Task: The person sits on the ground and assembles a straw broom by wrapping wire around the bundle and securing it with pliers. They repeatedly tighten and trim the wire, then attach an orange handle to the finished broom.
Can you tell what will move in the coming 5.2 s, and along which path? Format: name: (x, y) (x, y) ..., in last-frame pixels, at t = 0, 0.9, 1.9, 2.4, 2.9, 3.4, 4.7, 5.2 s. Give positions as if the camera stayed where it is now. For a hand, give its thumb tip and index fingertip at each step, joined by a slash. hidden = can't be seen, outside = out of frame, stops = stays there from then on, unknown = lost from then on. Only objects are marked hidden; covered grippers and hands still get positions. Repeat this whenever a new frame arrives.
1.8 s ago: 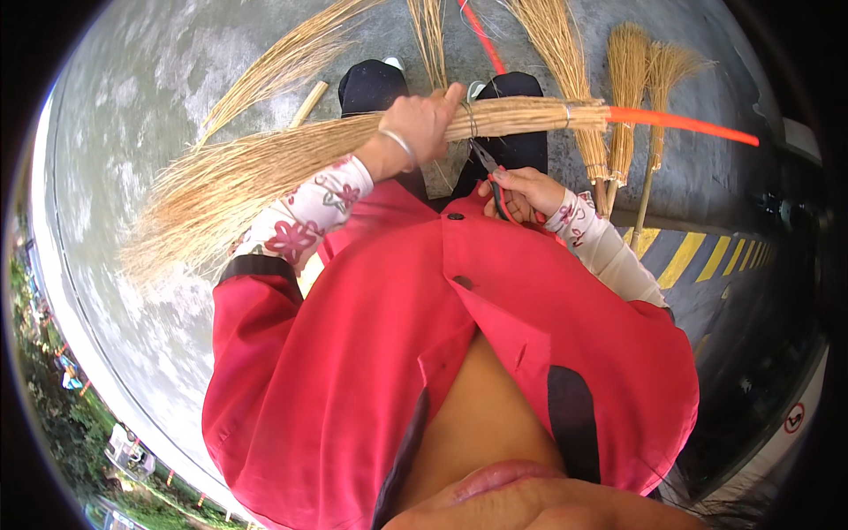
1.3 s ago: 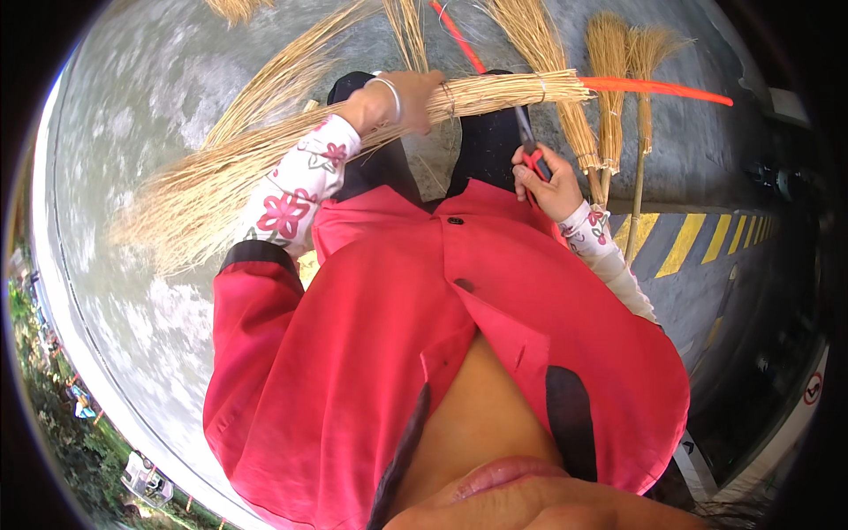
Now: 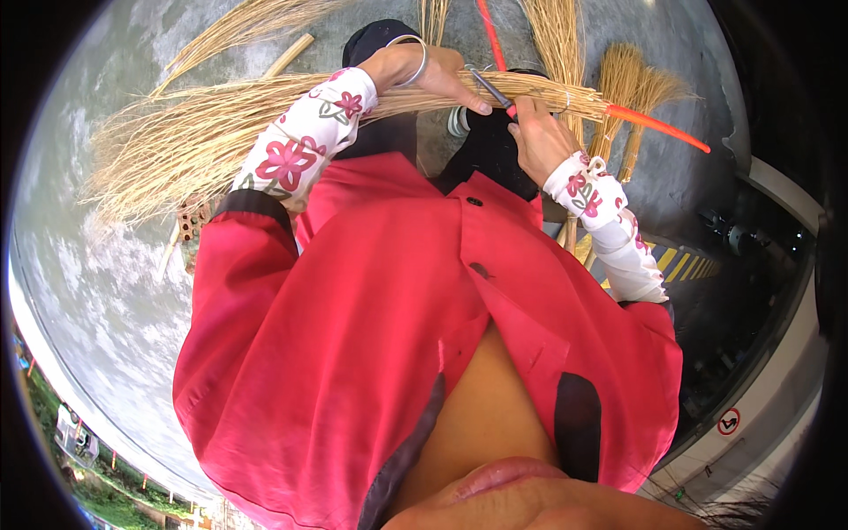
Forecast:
red and black pliers: (506, 106) (491, 85) (502, 91) (509, 94) stops
left hand: (481, 113)/(446, 91) (462, 101)/(474, 22) (464, 103)/(489, 56) (465, 105)/(484, 70) (465, 105)/(477, 66) (469, 106)/(466, 62) (481, 104)/(457, 75) (478, 105)/(456, 76)
right hand: (515, 126)/(523, 111) (512, 107)/(515, 71) (500, 108)/(517, 96) (503, 108)/(519, 112) (497, 116)/(506, 129) (505, 114)/(526, 130) (491, 119)/(488, 130) (491, 111)/(494, 131)

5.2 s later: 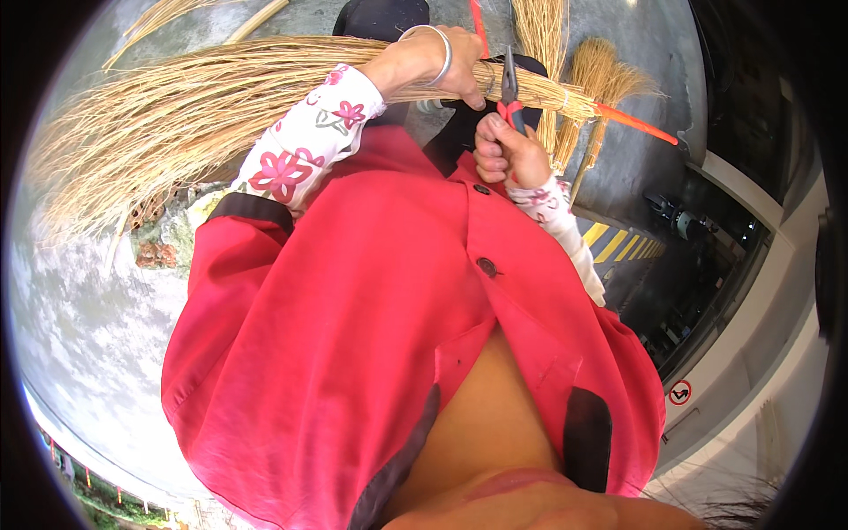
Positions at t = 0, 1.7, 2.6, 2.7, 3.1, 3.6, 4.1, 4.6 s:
straw broom with orange handle: (564, 99) (563, 101) (562, 102) (562, 101) (562, 102) (565, 100) (565, 103) (534, 85)
red and black pliers: (510, 105) (487, 103) (469, 102) (481, 106) (520, 123) (512, 111) (475, 107) (521, 208)
left hand: (474, 104)/(451, 69) (431, 85)/(426, 67) (429, 85)/(426, 69) (425, 87)/(421, 72) (425, 86)/(423, 70) (432, 83)/(426, 68) (431, 89)/(428, 73) (393, 56)/(415, 37)
right hand: (489, 114)/(488, 133) (466, 117)/(464, 131) (452, 122)/(451, 130) (455, 126)/(453, 133) (499, 132)/(501, 122) (489, 120)/(493, 115) (476, 124)/(478, 123) (516, 211)/(528, 210)

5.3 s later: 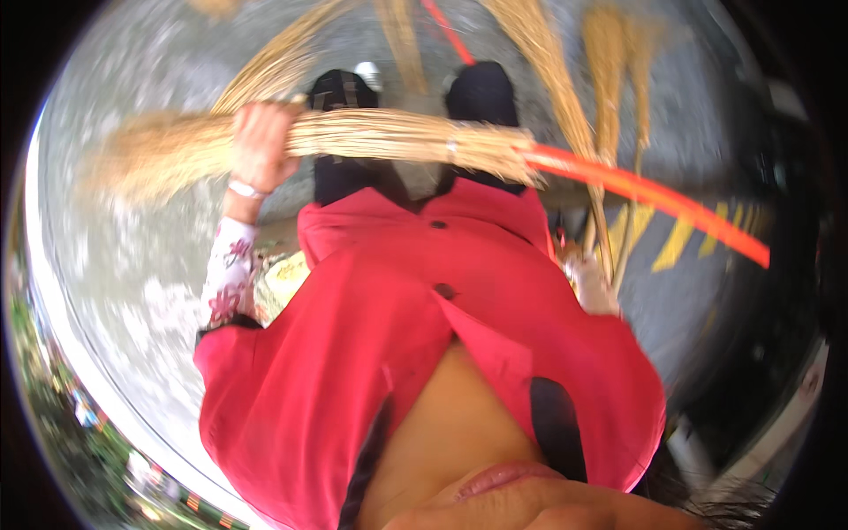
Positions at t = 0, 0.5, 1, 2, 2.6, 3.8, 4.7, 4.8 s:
straw broom with orange handle: (457, 143) (354, 156) (189, 116) (85, 268) hidden (51, 204) hidden hidden
left hand: (292, 139)/(301, 109) (223, 140)/(224, 124) (289, 99)/(284, 75) (127, 158)/(127, 166) unknown
right hand: (551, 238)/(566, 238) (583, 227)/(589, 209) (397, 55)/(398, 54) unknown

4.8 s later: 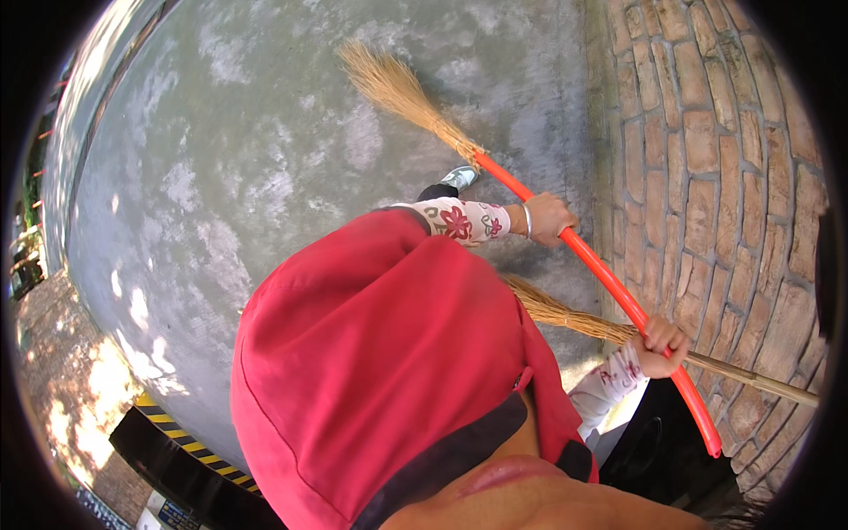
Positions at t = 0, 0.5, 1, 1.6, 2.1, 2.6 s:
straw broom with orange handle: (465, 147) (514, 117) (526, 49) (389, 139) (506, 31) (481, 150)
left hand: (562, 239)/(560, 231) (585, 194)/(575, 188) (612, 140)/(608, 131) (496, 163)/(490, 162) (619, 135)/(612, 130) (612, 204)/(602, 195)
right hand: (693, 341)/(672, 356) (763, 312)/(742, 329) (788, 365)/(772, 363) (679, 217)/(672, 237) (750, 311)/(735, 322) (790, 308)/(787, 297)

